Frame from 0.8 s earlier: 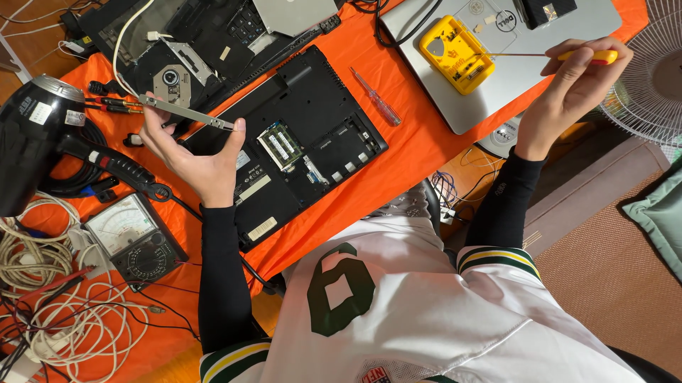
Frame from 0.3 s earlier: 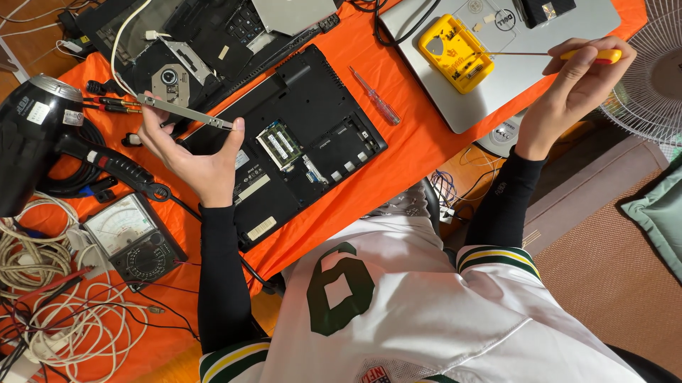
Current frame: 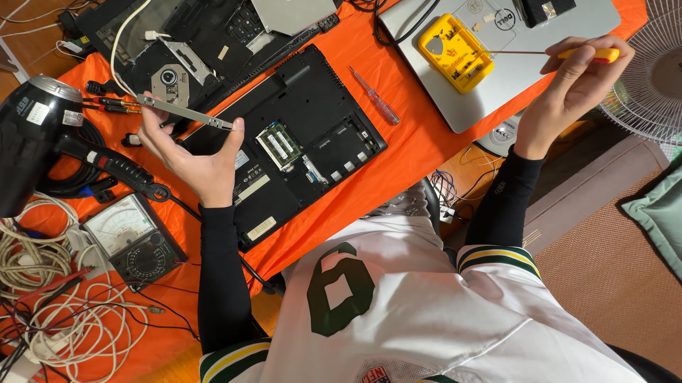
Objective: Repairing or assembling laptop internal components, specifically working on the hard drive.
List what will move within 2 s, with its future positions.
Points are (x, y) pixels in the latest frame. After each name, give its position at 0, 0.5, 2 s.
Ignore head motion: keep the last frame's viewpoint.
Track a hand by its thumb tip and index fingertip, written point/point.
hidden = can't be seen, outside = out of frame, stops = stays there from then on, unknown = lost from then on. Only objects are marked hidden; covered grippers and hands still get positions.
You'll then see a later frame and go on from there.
yellow-handled screwdriver: (565, 54) (557, 51) (513, 48)
right hand: (586, 47)/(583, 47) (580, 45)/(576, 46) (529, 43)/(533, 47)

